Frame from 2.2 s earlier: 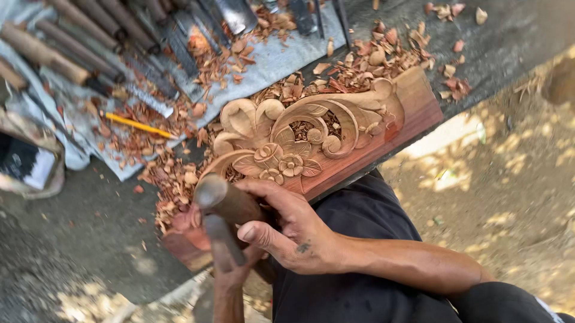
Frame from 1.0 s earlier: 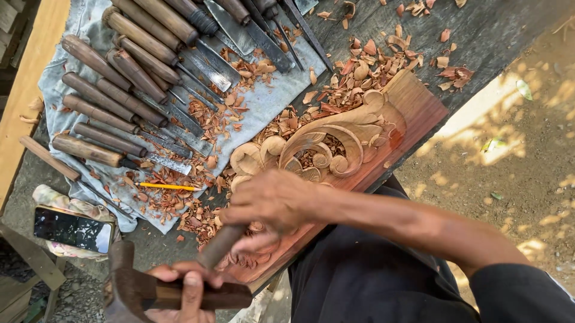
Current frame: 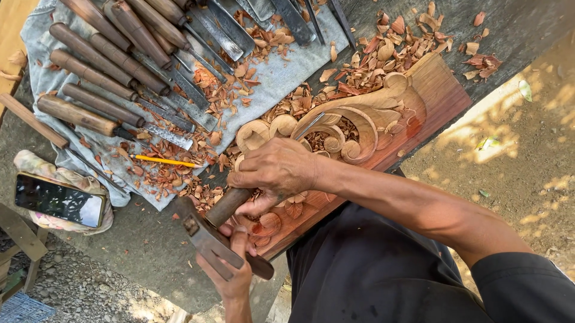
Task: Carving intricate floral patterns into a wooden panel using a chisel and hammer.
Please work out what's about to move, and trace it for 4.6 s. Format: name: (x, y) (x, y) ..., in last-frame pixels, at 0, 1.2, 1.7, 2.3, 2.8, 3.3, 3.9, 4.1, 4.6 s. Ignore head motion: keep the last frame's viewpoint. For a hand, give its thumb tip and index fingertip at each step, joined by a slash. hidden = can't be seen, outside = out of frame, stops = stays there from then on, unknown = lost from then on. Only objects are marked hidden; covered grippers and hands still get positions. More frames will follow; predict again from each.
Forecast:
claw hammer with dark wooden handle: (220, 244) (202, 231) (196, 224) (190, 211) (188, 197) (184, 184) (143, 172) (171, 160) (182, 154)
narrow chisel with wooden handle: (253, 179) (247, 166) (246, 163) (241, 155) (243, 144) (241, 135) (239, 126) (241, 123) (245, 123)
left hand: (240, 234)/(218, 228) (216, 216)/(206, 220) (211, 210)/(197, 208) (215, 203)/(202, 197) (215, 189)/(204, 188) (209, 185)/(199, 169) (193, 175)/(182, 173) (196, 175)/(196, 162) (200, 165)/(197, 155)
right hand: (244, 211)/(236, 184) (229, 194)/(225, 163) (224, 189)/(223, 156) (219, 174)/(218, 145) (222, 161)/(223, 131) (220, 150)/(222, 118) (221, 139)/(226, 104) (221, 137)/(227, 103) (225, 133)/(228, 102)

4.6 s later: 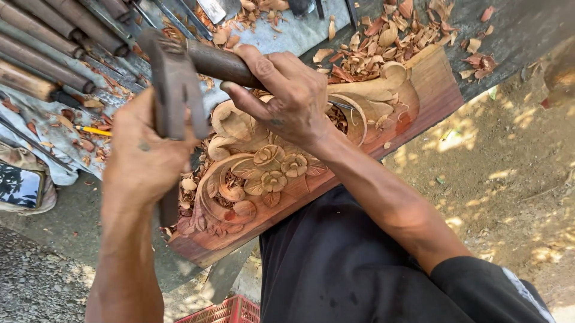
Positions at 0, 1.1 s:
claw hammer with dark wooden handle: (176, 103) (167, 72)
narrow chisel with wooden handle: (252, 76) (255, 52)
left hand: (195, 119)/(193, 106) (187, 79)/(149, 3)
right hand: (227, 86)/(238, 46) (218, 61)/(219, 53)

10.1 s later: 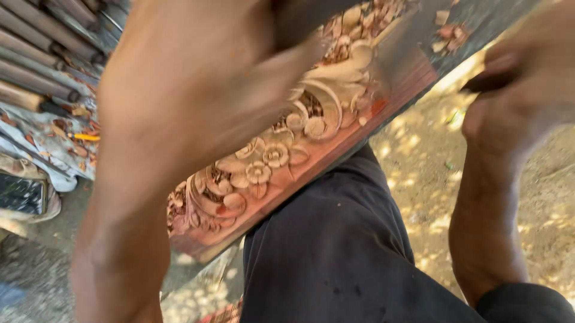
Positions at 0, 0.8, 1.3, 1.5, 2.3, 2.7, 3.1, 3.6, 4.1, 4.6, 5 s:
claw hammer with dark wooden handle: (301, 20) (137, 251) (127, 272) (106, 265) (97, 198) (101, 200) (155, 193) (153, 175) (142, 174) (129, 160) (156, 147)
narrow chisel with wooden handle: (499, 79) (369, 186) (297, 232) (229, 209) (231, 120) (232, 117) (230, 109) (233, 108) (230, 108) (222, 100) (217, 84)
left hand: (312, 36)/(278, 17) (154, 269)/(123, 218) (172, 257)/(109, 244) (146, 260)/(113, 233) (137, 185)/(54, 153) (140, 182)/(54, 163) (183, 171)/(107, 157) (186, 160)/(154, 145) (181, 158)/(96, 125) (168, 151)/(97, 113) (164, 137)/(113, 104)
right hand: (415, 49)/(427, 29) (356, 199)/(358, 180) (298, 252)/(291, 220) (228, 234)/(200, 203) (214, 157)/(205, 114) (211, 150)/(205, 111) (203, 139)/(200, 100) (200, 138)/(206, 103) (198, 137)/(205, 102) (195, 121)/(194, 81) (185, 104)/(187, 68)

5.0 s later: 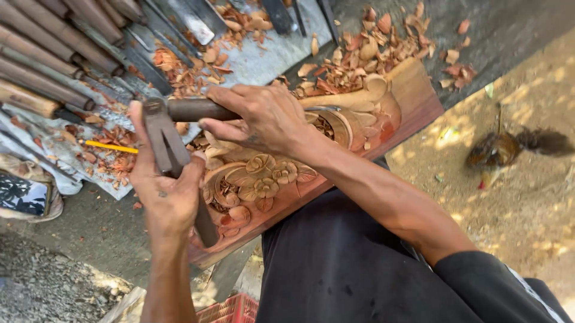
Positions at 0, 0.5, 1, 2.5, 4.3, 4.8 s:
claw hammer with dark wooden handle: (175, 161) (177, 152) (170, 131) (168, 106) (232, 57) (197, 112)
narrow chisel with wooden handle: (235, 109) (238, 105) (242, 93) (247, 76) (316, 72) (336, 73)
left hand: (183, 153)/(141, 122) (179, 147)/(139, 113) (178, 137)/(135, 111) (178, 112)/(149, 50) (238, 43)/(225, 52) (279, 43)/(278, 33)
right hand: (206, 126)/(210, 94) (212, 121)/(217, 85) (214, 105)/(219, 73) (210, 82)/(228, 80) (294, 43)/(295, 55) (320, 21)/(318, 41)

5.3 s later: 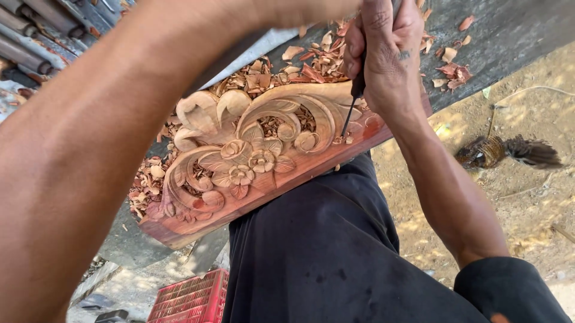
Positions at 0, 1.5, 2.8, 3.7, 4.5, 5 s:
claw hammer with dark wooden handle: (225, 58) (370, 96) (145, 168) (151, 140) (155, 29) outside
narrow chisel with wooden handle: (367, 58) (470, 100) (255, 92) outside (300, 0) (293, 4)
left hand: (284, 21)/(295, 7) (352, 126)/(384, 41) (180, 166)/(111, 120) (187, 140)/(130, 99) (198, 28)/outside (227, 9)/outside
right hand: outside/(368, 19) (468, 99)/(478, 70) (216, 102)/(222, 62) outside outside outside

